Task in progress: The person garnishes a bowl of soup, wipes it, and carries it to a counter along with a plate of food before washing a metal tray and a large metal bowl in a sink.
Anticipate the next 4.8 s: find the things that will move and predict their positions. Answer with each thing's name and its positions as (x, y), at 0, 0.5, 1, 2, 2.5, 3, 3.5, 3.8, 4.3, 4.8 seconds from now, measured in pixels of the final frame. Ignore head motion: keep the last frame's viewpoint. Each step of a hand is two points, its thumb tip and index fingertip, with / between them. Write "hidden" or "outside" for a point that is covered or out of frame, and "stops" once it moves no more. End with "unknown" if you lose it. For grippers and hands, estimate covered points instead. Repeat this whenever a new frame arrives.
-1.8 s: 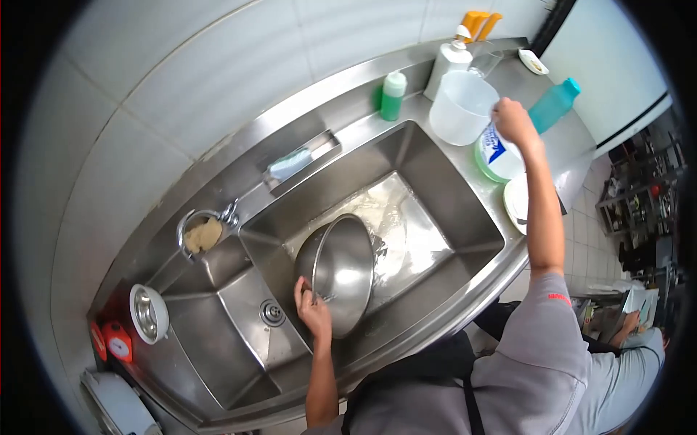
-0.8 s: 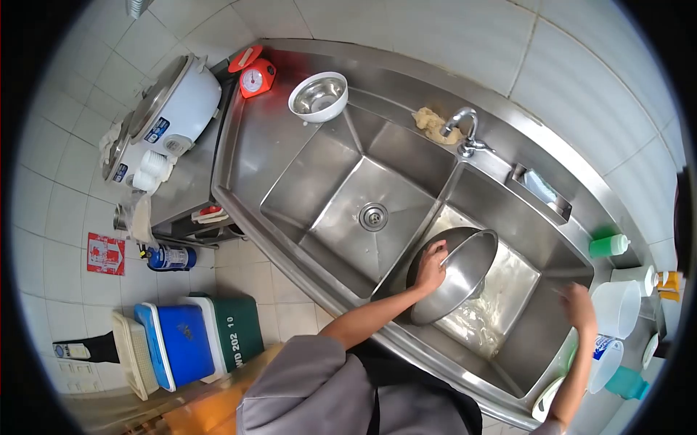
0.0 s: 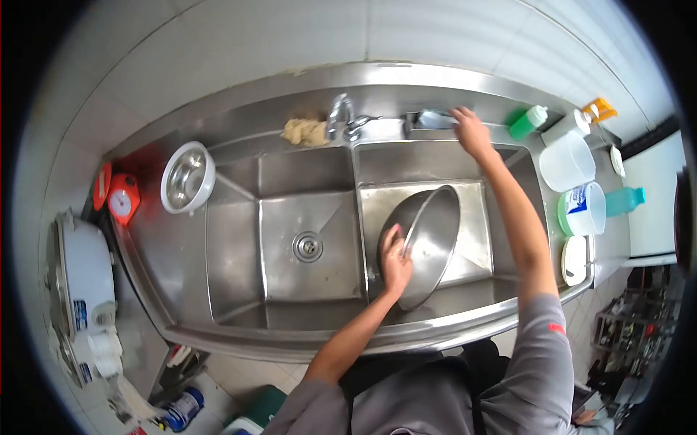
large steel mixing bowl: (421, 246) (442, 234) (461, 228) (303, 256) (258, 247) (293, 237) (301, 246) (302, 245) (300, 244) (297, 247)
blue and green sponge: (436, 120) (558, 135) (547, 153) (503, 208) (277, 235) (277, 250) (290, 259) (318, 262) (291, 257) (300, 291)
left hand: (407, 245)/(407, 241) (418, 233)/(415, 232) (424, 226)/(423, 235) (228, 320)/(230, 336) (221, 251)/(223, 259) (258, 240)/(256, 241) (263, 257)/(257, 254) (264, 254)/(259, 252) (263, 255)/(258, 252) (259, 257)/(258, 258)
right hand: (457, 126)/(452, 115) (573, 149)/(579, 140) (579, 207)/(579, 200) (521, 225)/(495, 194) (274, 247)/(279, 232) (282, 257)/(276, 243) (292, 259)/(292, 254) (315, 263)/(309, 252) (294, 266)/(287, 258) (297, 284)/(301, 280)

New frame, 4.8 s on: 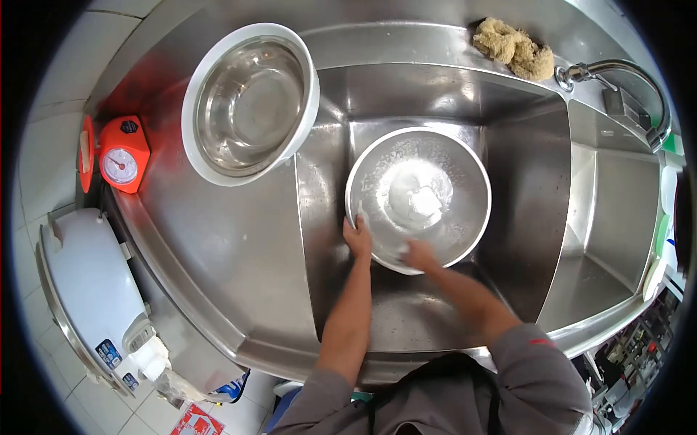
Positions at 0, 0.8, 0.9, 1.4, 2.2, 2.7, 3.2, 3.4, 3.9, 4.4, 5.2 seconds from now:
large steel mixing bowl: (418, 200) (425, 205) (428, 194) (429, 193) (424, 199) (428, 207) (423, 205) (421, 207) (422, 196) (422, 196) (421, 180)
blue and green sponge: (408, 254) (389, 176) (385, 173) (390, 163) (458, 152) (445, 151) (392, 144) (463, 150) (489, 216) (493, 200) (393, 178)
left hand: (361, 214)/(355, 213) (365, 202)/(357, 196) (367, 200)/(356, 190) (367, 204)/(355, 190) (365, 210)/(353, 199) (367, 213)/(356, 201) (364, 217)/(353, 208) (365, 227)/(353, 222) (377, 232)/(374, 234) (368, 218)/(366, 220) (361, 198)/(361, 198)
right hand: (410, 248)/(413, 241) (384, 189)/(390, 173) (383, 182)/(384, 172) (398, 160)/(393, 154) (454, 169)/(454, 161) (439, 167)/(434, 163) (408, 138)/(394, 133) (464, 156)/(462, 141) (483, 216)/(500, 205) (484, 205)/(502, 194) (393, 190)/(388, 168)

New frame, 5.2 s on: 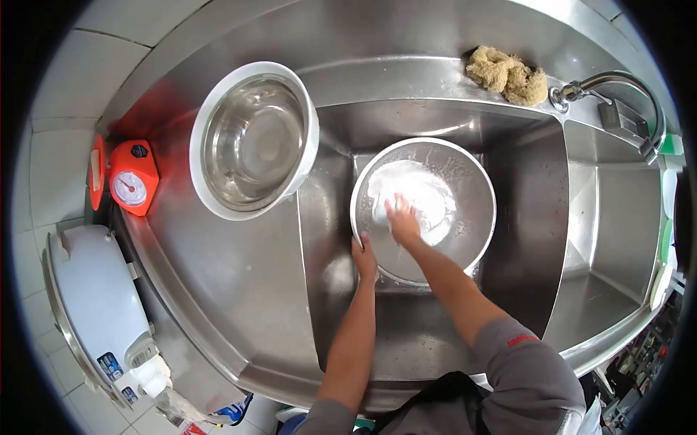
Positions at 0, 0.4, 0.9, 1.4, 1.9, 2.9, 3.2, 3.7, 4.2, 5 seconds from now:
large steel mixing bowl: (424, 211) (434, 219) (429, 215) (420, 216) (488, 282) hidden hidden (660, 277) (658, 300) (655, 298)
blue and green sponge: (396, 210) (417, 263) (458, 276) (486, 186) (560, 236) (671, 242) hidden hidden (676, 259) (670, 247)
left hand: (364, 230)/(364, 230) (371, 234)/(375, 232) (371, 226)/(355, 220) (435, 283)/(430, 266) (454, 259)/(444, 258) unknown
right hand: (396, 221)/(391, 200) (409, 257)/(414, 247) (458, 278)/(449, 270) (488, 196)/(496, 183) (562, 257)/(573, 230) (670, 233)/(670, 223) unknown

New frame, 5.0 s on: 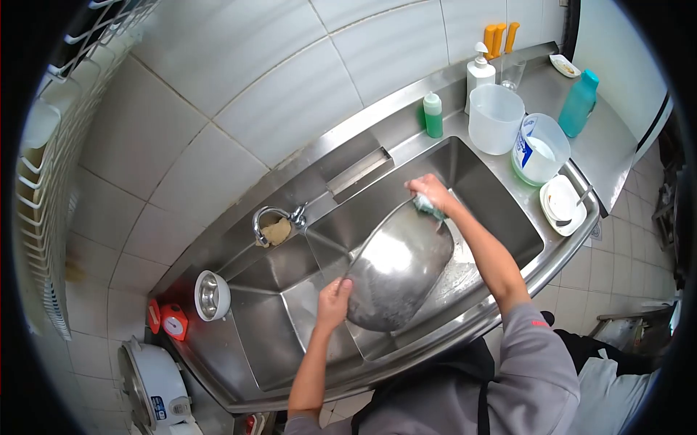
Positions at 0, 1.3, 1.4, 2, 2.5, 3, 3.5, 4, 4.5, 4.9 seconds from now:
large steel mixing bowl: (400, 264) (380, 254) (381, 264) (370, 259) (392, 260) (376, 258) (364, 260) (364, 273) (366, 285) (370, 276)
blue and green sponge: (427, 206) (376, 267) (383, 241) (442, 272) (387, 188) (412, 211) (399, 250) (372, 253) (281, 259) (293, 241)
left hand: (350, 277)/(352, 279) (352, 259)/(360, 264) (351, 262)/(360, 267) (312, 286)/(330, 275) (360, 267)/(363, 277) (323, 269)/(339, 265) (324, 272)/(338, 266) (336, 271)/(347, 273) (334, 273)/(345, 274) (336, 267)/(347, 268)
right hand: (405, 184)/(410, 195) (374, 245)/(372, 224) (380, 229)/(379, 218) (437, 249)/(427, 250) (380, 178)/(389, 182) (404, 197)/(402, 196) (404, 241)/(401, 240) (366, 250)/(372, 241) (260, 246)/(255, 247) (275, 227)/(269, 234)

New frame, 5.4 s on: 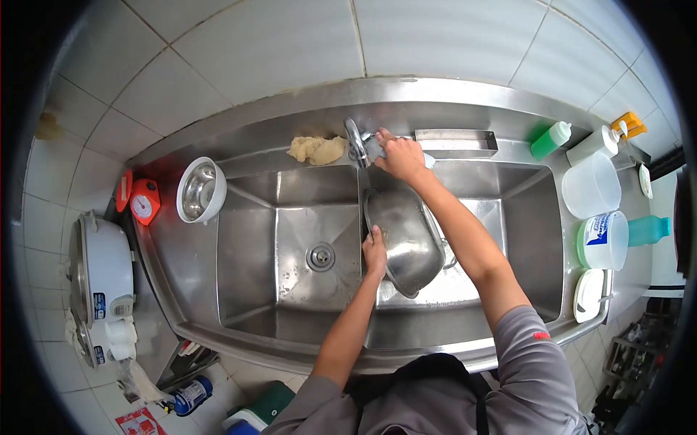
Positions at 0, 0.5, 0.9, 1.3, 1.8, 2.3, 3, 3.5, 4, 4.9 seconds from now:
large steel mixing bowl: (404, 241) (411, 239) (408, 250) (408, 253) (409, 257) (410, 254) (414, 246) (418, 240) (426, 230) (428, 248)
blue and green sponge: (392, 156) (398, 226) (396, 236) (396, 244) (396, 242) (394, 241) (431, 206) (426, 209) (467, 253) (422, 221)
left hand: (373, 224)/(382, 230) (372, 213)/(379, 214) (381, 224)/(377, 230) (380, 228)/(380, 238) (380, 228)/(379, 238) (378, 225)/(379, 237) (375, 232)/(382, 239) (378, 223)/(384, 229) (382, 228)/(390, 229) (406, 226)/(409, 232)
right hand: (380, 159)/(382, 137) (374, 214)/(379, 194) (379, 153)/(382, 148) (382, 133)/(377, 136) (376, 133)/(380, 129) (376, 180)/(377, 173) (424, 213)/(429, 209) (426, 210)/(426, 197) (468, 252)/(472, 246) (421, 221)/(418, 216)

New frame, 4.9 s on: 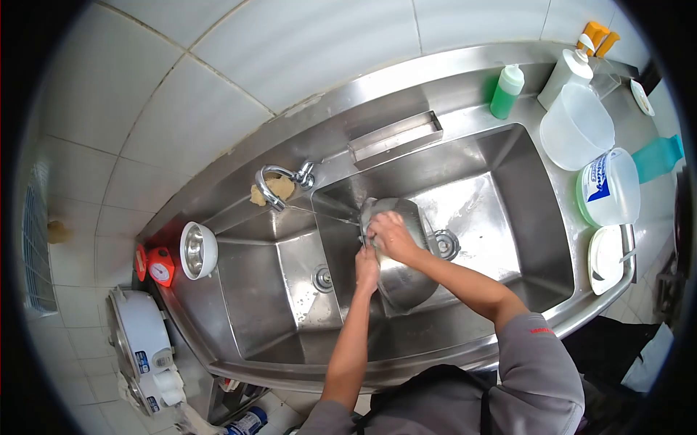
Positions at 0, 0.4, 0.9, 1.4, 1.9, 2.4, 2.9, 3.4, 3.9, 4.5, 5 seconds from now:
large steel mixing bowl: (399, 254) (382, 246) (389, 248) (383, 246) (384, 246) (384, 247) (388, 242) (400, 253) (395, 247) (407, 246) (401, 243)
blue and green sponge: (377, 233) (397, 220) (271, 180) (310, 166) (316, 164) (319, 166) (429, 264) (440, 201) (434, 224) (362, 213) (400, 259)
left hand: (368, 240)/(376, 243) (339, 238)/(352, 238) (340, 234)/(354, 236) (339, 236)/(353, 244) (338, 235)/(352, 239) (337, 235)/(352, 240) (342, 236)/(356, 233) (343, 246)/(358, 245) (344, 243)/(358, 241) (348, 243)/(362, 240) (347, 234)/(359, 233)
right hand: (375, 233)/(371, 228) (391, 218)/(391, 210) (267, 203)/(271, 176) (304, 161)/(303, 154) (310, 159)/(309, 158) (313, 165)/(313, 157) (427, 260)/(433, 250) (431, 190)/(428, 196) (423, 217)/(427, 214) (344, 228)/(348, 214) (397, 268)/(397, 260)

